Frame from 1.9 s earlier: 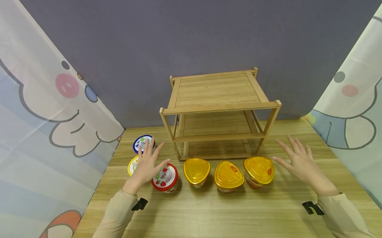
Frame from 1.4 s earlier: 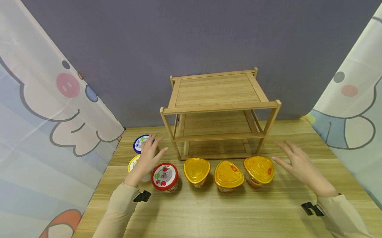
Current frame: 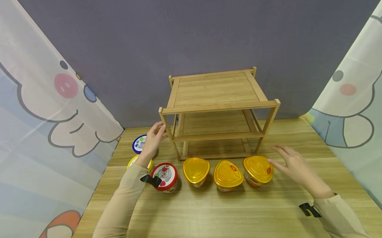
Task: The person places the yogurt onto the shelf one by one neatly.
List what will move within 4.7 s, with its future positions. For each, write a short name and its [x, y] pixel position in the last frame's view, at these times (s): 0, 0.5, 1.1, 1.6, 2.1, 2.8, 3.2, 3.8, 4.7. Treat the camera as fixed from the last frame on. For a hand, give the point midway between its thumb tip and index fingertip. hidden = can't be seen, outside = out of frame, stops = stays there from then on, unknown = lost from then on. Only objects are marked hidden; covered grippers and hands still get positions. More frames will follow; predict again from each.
right hand: [273, 156] [263, 161] [257, 169] [257, 176] [258, 174] [261, 174] stops

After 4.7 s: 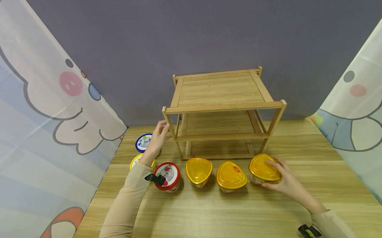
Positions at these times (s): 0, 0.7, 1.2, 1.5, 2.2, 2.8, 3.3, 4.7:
peach yogurt cup with yellow lid: [265, 169] [265, 170] [265, 167] [265, 164] [260, 155] [253, 142] [246, 130] [208, 95]
right hand: [267, 176] [266, 174] [268, 172] [268, 170] [262, 159] [254, 144] [247, 129] [207, 86]

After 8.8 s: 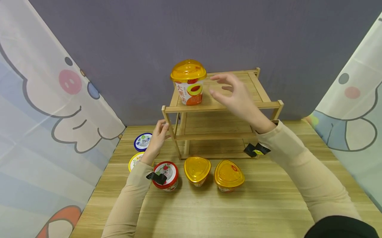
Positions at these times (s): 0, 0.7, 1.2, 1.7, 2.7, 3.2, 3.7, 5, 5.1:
right hand: [211, 83] [213, 116] [217, 141] [221, 161] [223, 180] [224, 176] [227, 172] [231, 178] [231, 178]

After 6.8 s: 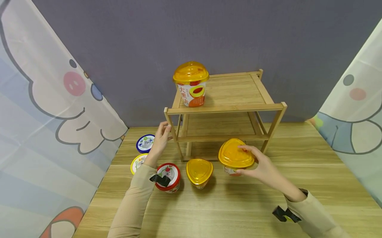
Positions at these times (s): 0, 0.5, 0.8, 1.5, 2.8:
peach yogurt cup with yellow lid: [236, 157] [240, 142] [240, 136] [242, 114] [246, 78]
right hand: [239, 162] [245, 144] [245, 135] [249, 108] [252, 63]

